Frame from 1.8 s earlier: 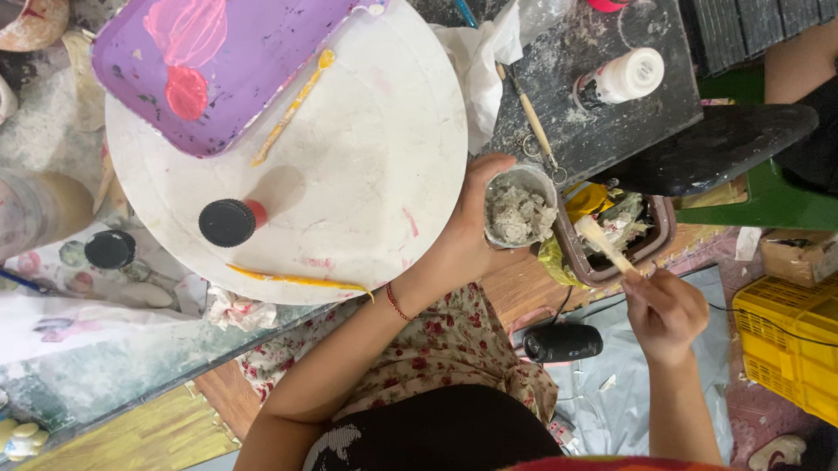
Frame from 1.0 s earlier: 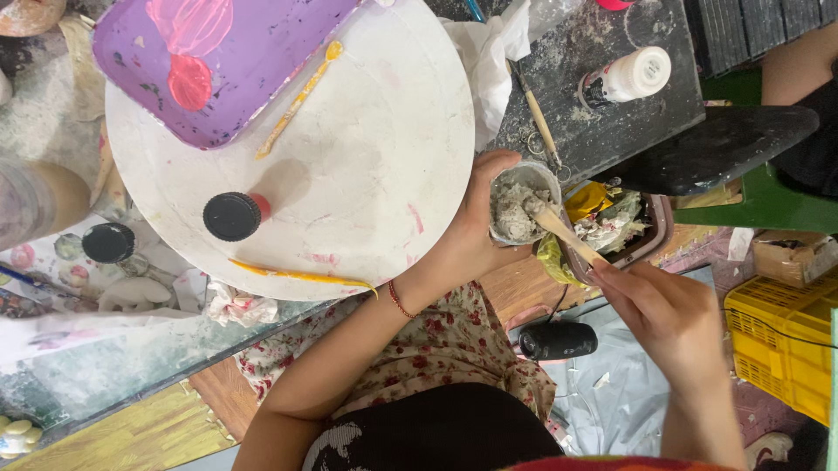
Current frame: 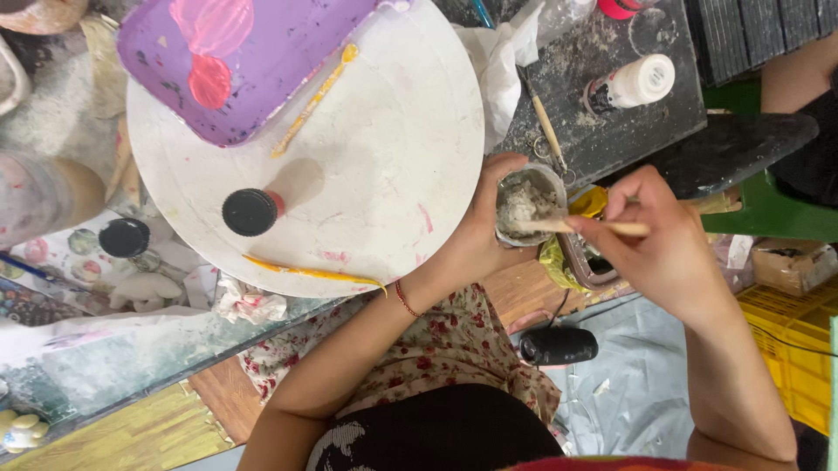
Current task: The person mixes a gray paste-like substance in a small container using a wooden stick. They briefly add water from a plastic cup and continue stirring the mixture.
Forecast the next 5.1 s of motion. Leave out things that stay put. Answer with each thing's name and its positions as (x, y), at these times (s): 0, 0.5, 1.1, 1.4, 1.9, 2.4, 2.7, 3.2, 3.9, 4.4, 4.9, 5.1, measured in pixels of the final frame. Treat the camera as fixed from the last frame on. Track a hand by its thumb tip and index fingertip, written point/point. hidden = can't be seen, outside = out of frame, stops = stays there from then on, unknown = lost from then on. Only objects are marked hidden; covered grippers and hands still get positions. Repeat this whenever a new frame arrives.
flat wooden mixing stick: (583, 226) (601, 246) (517, 252) (516, 247) (574, 223) (572, 251) (510, 236) (573, 228) (619, 255) (569, 241) (568, 225) (570, 230)
right hand: (581, 223)/(618, 212) (651, 242)/(652, 236) (510, 281)/(517, 272) (498, 275)/(512, 269) (599, 246)/(597, 238) (615, 276)/(605, 265) (505, 268)/(511, 266) (620, 244)/(603, 237) (683, 299)/(645, 266) (581, 253)/(576, 242) (570, 229)/(567, 220) (585, 248)/(572, 235)

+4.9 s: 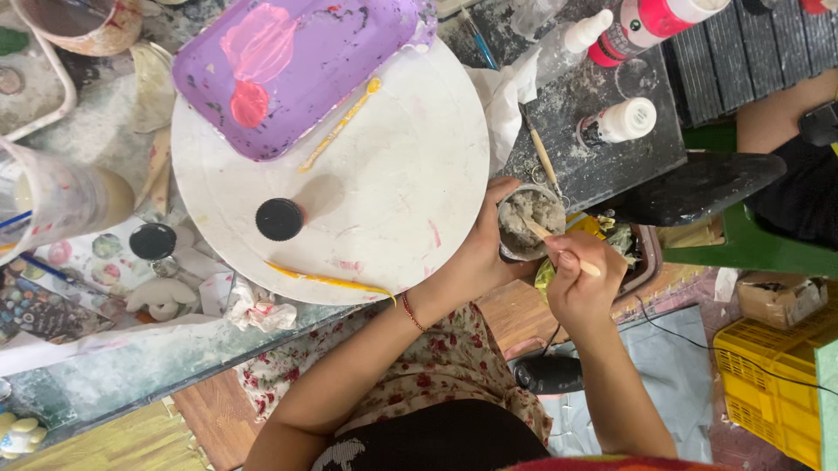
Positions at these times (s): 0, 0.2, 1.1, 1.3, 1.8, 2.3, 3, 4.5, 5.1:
flat wooden mixing stick: (558, 245) (560, 250) (564, 252) (557, 237) (569, 256) (555, 247) (582, 275) (548, 250) (565, 288)
left hand: (541, 266)/(510, 180) (542, 267)/(511, 181) (539, 262)/(519, 173) (538, 264)/(519, 177) (541, 263)/(519, 176) (541, 268)/(515, 180) (540, 271)/(521, 182) (541, 268)/(525, 184) (540, 269)/(528, 186)
right hand: (560, 247)/(557, 240) (574, 266)/(562, 255) (583, 252)/(577, 248) (569, 238)/(559, 239) (596, 282)/(579, 264) (580, 254)/(560, 257) (702, 359)/(626, 341) (588, 279)/(577, 312) (627, 331)/(612, 358)

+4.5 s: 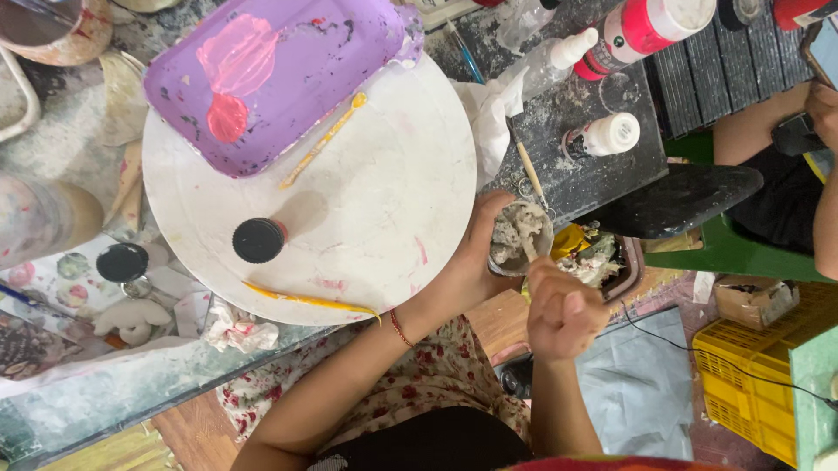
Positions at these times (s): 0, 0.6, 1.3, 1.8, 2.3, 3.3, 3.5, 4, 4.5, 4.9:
flat wooden mixing stick: (536, 260) (553, 298) (556, 250) (543, 207) (523, 230) (545, 265) (557, 262) (607, 295) (544, 252) (557, 258)
right hand: (575, 290)/(565, 321) (614, 341)/(600, 367) (615, 283)/(580, 298) (619, 174)/(610, 213) (562, 258)/(580, 270) (561, 296)/(560, 270) (575, 290)/(573, 266) (634, 325)/(632, 302) (554, 274)/(561, 255) (561, 273)/(557, 251)

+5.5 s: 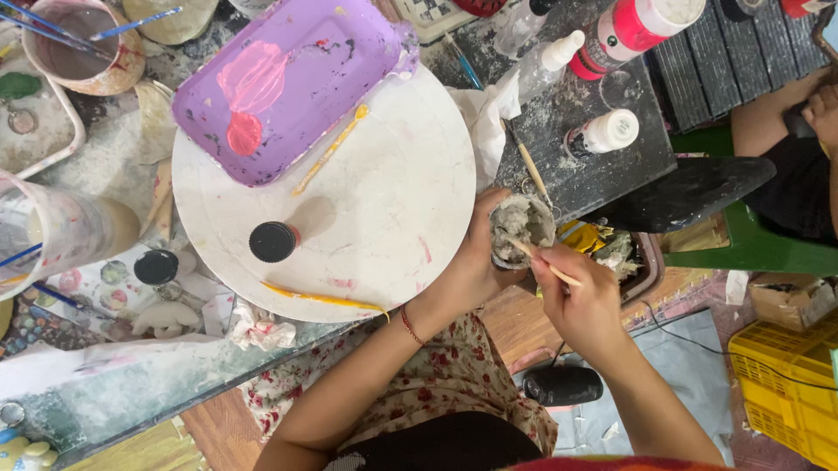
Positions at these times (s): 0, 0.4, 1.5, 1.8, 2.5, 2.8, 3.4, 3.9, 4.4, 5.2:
flat wooden mixing stick: (542, 263) (618, 272) (608, 240) (625, 250) (574, 201) (539, 185) (548, 272) (542, 253) (568, 281) (546, 269)
right hand: (539, 263)/(546, 258) (654, 279)/(645, 273) (628, 229)/(628, 233) (657, 247)/(655, 256) (583, 190)/(584, 193) (539, 181)/(537, 175) (546, 291)/(546, 267) (548, 277)/(556, 270) (574, 313)/(580, 301) (556, 291)/(565, 277)

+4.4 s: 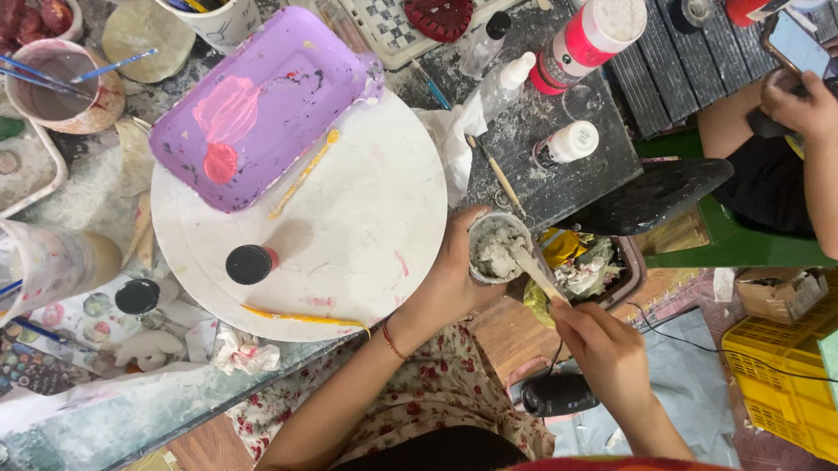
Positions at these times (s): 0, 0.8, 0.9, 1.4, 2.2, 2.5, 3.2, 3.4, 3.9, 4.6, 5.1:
flat wooden mixing stick: (547, 288) (522, 278) (513, 270) (538, 265) (538, 252) (570, 262) (549, 260) (569, 274) (535, 269) (529, 266) (528, 268)
right hand: (556, 319)/(560, 307) (533, 298)/(540, 284) (522, 283)/(530, 268) (545, 267)/(546, 263) (544, 251)/(545, 250) (599, 260)/(589, 263) (564, 261)/(565, 256) (593, 276)/(586, 270) (546, 268)/(541, 262) (532, 274)/(528, 268) (525, 269)/(525, 264)

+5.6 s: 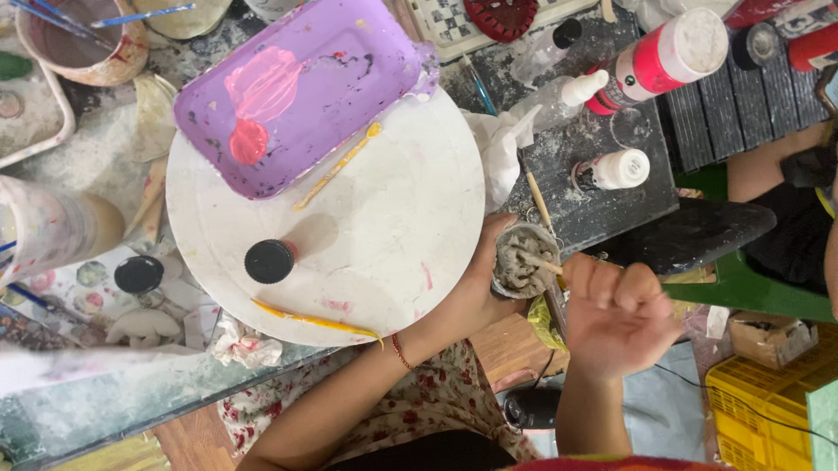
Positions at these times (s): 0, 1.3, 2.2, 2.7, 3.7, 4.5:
flat wooden mixing stick: (559, 271) (562, 282) (574, 282) (553, 272) (541, 282) (542, 252)
right hand: (679, 301)/(628, 313) (683, 328)/(625, 333) (683, 309)/(632, 331) (640, 272)/(600, 297) (602, 315)/(594, 339) (552, 268)/(562, 252)

